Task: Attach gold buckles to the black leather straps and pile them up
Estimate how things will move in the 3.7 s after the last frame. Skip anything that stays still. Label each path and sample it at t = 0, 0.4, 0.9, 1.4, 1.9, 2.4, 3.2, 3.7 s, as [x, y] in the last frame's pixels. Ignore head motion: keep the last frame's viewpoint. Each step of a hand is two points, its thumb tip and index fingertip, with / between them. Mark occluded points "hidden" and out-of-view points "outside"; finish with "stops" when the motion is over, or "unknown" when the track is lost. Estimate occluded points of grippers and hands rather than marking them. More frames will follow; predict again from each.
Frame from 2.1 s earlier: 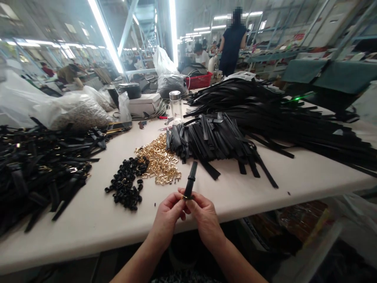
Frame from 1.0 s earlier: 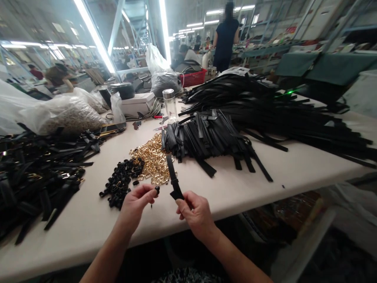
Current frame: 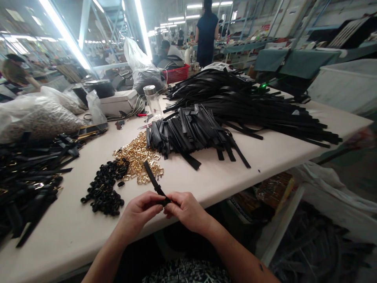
black leather strap with gold buckle: [156, 185] [156, 181] [150, 191] [149, 194] [157, 198] [156, 200] [149, 201] [150, 197]
left hand: [164, 207]/[166, 201] [164, 203]/[164, 198] [150, 187]/[153, 189] [157, 197]/[156, 195] [156, 194]/[157, 195] [159, 200]/[161, 200] [163, 204]/[164, 198] [157, 202]/[158, 197]
right hand: [165, 207]/[162, 212] [163, 203]/[160, 207] [165, 204]/[165, 211] [166, 202]/[169, 210] [166, 207]/[164, 213] [170, 206]/[169, 214] [168, 205]/[171, 213] [165, 207]/[167, 214]

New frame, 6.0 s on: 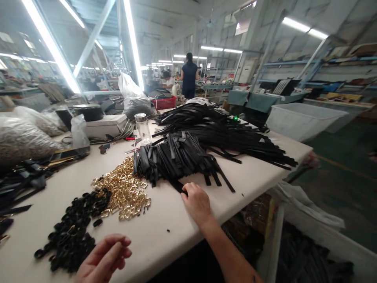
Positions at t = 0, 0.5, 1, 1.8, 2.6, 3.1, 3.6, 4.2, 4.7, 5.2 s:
black leather strap: [178, 186] [178, 187] [176, 189] [158, 256] [163, 257] [162, 251] [147, 253] [162, 242] [159, 243] [152, 253]
small black keeper loop: hidden hidden hidden hidden hidden hidden hidden [97, 221] [121, 235] [141, 248]
right hand: [187, 193]/[184, 193] [188, 195]/[188, 193] [181, 200]/[186, 203] [169, 260]/[165, 249] [157, 255]/[157, 262] [164, 250]/[164, 254] [151, 252]/[147, 256] [162, 239]/[160, 244] [159, 238]/[155, 244] [157, 249]/[153, 255]

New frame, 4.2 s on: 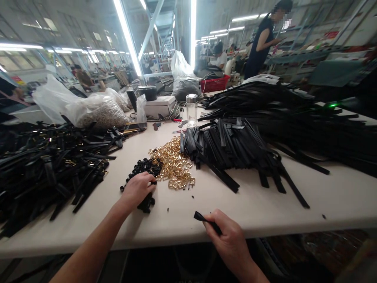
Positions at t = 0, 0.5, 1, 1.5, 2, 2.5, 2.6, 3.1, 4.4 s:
black leather strap: [209, 223] [210, 223] [203, 227] [201, 244] [199, 236] [199, 233] [202, 230] [208, 227] [207, 234]
small black keeper loop: [154, 182] [173, 201] [192, 219] [198, 240] hidden hidden hidden hidden hidden
gold metal buckle: hidden hidden hidden hidden hidden hidden hidden [170, 184] [186, 215]
left hand: [153, 184]/[155, 184] [175, 198]/[174, 196] [195, 221]/[192, 214] [199, 244]/[195, 236] [200, 239]/[200, 235] [189, 230]/[189, 234] [184, 217]/[182, 221] [170, 186]/[171, 186] [192, 218]/[189, 217]
right hand: [207, 220]/[204, 223] [207, 219]/[203, 222] [207, 228]/[202, 230] [207, 246]/[202, 249] [202, 240]/[198, 218] [200, 234]/[198, 239] [201, 230]/[201, 236] [204, 224]/[204, 232] [206, 235]/[208, 245]

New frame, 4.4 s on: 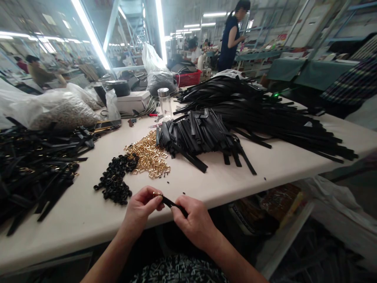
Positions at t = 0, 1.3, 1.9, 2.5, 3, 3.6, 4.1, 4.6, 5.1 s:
black leather strap: [176, 207] [184, 190] [178, 201] [172, 201] [175, 203] [170, 200] [169, 203] [171, 203] [172, 213]
gold metal buckle: [158, 196] [168, 194] [172, 193] [172, 202] [171, 198] [171, 198] [171, 204] [172, 201] [168, 208]
left hand: [163, 196]/[161, 197] [166, 196]/[167, 193] [168, 190]/[170, 188] [173, 200]/[167, 198] [168, 199]/[167, 199] [169, 201]/[169, 200] [166, 202]/[167, 203] [167, 203]/[164, 205] [168, 214]/[171, 203]
right hand: [175, 207]/[177, 215] [180, 191]/[176, 190] [175, 201]/[171, 204] [170, 207]/[169, 217] [172, 204]/[172, 214] [172, 205]/[169, 212] [170, 209]/[168, 215] [171, 205]/[172, 216] [171, 212]/[173, 219]

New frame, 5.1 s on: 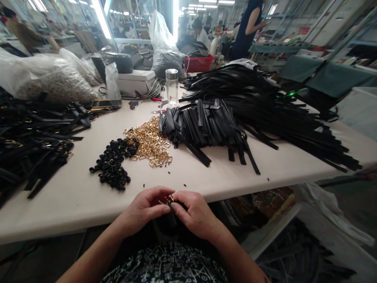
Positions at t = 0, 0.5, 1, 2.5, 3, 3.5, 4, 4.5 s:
black leather strap: [174, 205] [172, 192] [177, 172] [164, 164] [160, 162] [159, 168] [160, 170] [161, 174]
gold metal buckle: [169, 200] [168, 193] [172, 187] hidden hidden hidden hidden hidden
small black keeper loop: hidden hidden hidden [127, 175] [160, 178] [164, 183] [164, 188] [167, 189]
left hand: [170, 207]/[172, 195] [165, 196]/[166, 199] [173, 189]/[173, 190] [128, 177]/[128, 182] [158, 181]/[155, 186] [162, 186]/[160, 185] [162, 186]/[163, 185] [167, 191]/[168, 188]
right hand: [172, 205]/[174, 212] [173, 189]/[173, 192] [170, 193]/[167, 183] [169, 187]/[169, 191] [166, 185]/[164, 190] [167, 189]/[167, 195] [167, 193]/[171, 200] [170, 192]/[174, 201]

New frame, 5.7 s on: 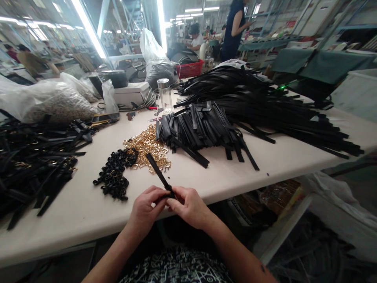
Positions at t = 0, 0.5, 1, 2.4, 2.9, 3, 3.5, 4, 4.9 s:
black leather strap: [161, 176] [161, 175] [149, 197] [76, 181] hidden hidden hidden hidden hidden
black leather strap: [198, 157] [198, 157] [198, 157] [198, 157] [198, 157] [198, 157] [184, 159] [170, 199] [195, 199]
left hand: [168, 199]/[172, 196] [167, 194]/[167, 199] [168, 215]/[171, 205] [93, 172]/[101, 173] [22, 182]/[35, 177] [56, 182]/[58, 178] [138, 189]/[138, 184] [147, 190]/[147, 187] [177, 215]/[176, 212]
right hand: [169, 201]/[166, 202] [170, 196]/[166, 200] [172, 213]/[169, 215] [183, 178]/[185, 172] [184, 177]/[183, 173] [189, 172]/[185, 168] [200, 162]/[199, 163] [190, 205]/[193, 211] [200, 188]/[201, 187]

